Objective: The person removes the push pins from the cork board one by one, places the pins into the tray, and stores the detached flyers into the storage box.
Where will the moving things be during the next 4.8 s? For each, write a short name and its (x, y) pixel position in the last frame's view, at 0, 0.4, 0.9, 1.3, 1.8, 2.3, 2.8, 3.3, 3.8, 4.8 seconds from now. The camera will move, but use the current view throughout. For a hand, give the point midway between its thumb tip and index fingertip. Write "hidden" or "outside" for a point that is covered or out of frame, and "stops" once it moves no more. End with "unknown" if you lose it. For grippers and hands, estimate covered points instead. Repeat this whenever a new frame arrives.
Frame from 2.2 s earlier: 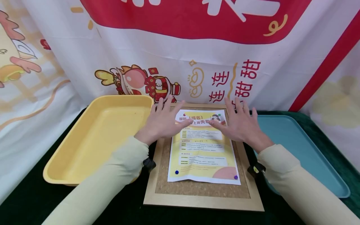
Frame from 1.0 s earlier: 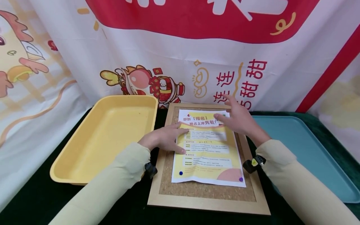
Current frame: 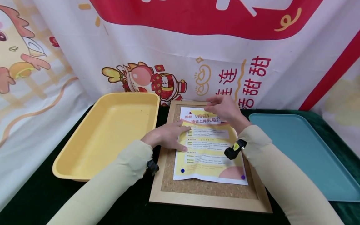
right hand: (202, 104) (195, 111) (191, 115) (190, 115) (189, 115) (189, 115) (187, 114) (187, 113) (187, 114) (190, 113)

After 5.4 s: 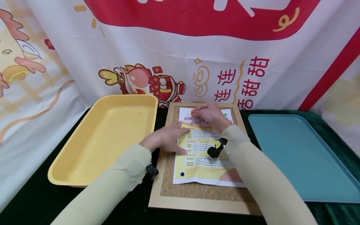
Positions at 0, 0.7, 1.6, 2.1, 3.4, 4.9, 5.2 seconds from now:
red push pin: (192, 112) (202, 111) (224, 109) (233, 110) (246, 109) (259, 119) (260, 122)
right hand: (189, 113) (200, 110) (220, 108) (229, 108) (243, 105) (258, 116) (258, 118)

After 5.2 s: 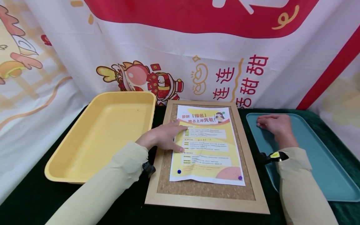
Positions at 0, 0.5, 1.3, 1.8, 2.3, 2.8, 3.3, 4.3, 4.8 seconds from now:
right hand: (257, 117) (257, 118) (256, 119) (256, 118) (255, 119) (255, 118) (255, 118) (243, 109) (231, 111)

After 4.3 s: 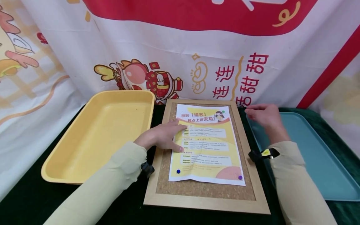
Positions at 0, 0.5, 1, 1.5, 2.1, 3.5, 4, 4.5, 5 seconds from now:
right hand: (243, 108) (231, 110) (224, 115) (223, 114) (221, 112) (220, 111) (222, 113) stops

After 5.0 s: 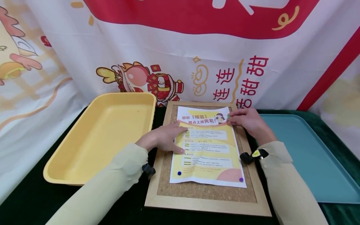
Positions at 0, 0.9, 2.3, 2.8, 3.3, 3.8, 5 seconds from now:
green push pin: (229, 116) (235, 114) (256, 115) (259, 116) (262, 119) (262, 122) (261, 124)
right hand: (224, 116) (232, 114) (253, 113) (257, 114) (260, 117) (261, 120) (260, 123)

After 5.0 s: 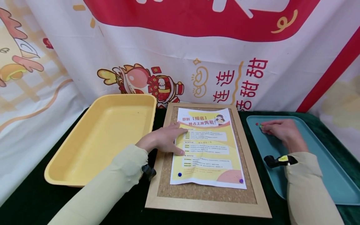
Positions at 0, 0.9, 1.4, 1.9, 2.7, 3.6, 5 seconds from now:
right hand: (259, 124) (259, 125) (259, 125) (259, 125) (254, 121) (222, 119) (177, 171)

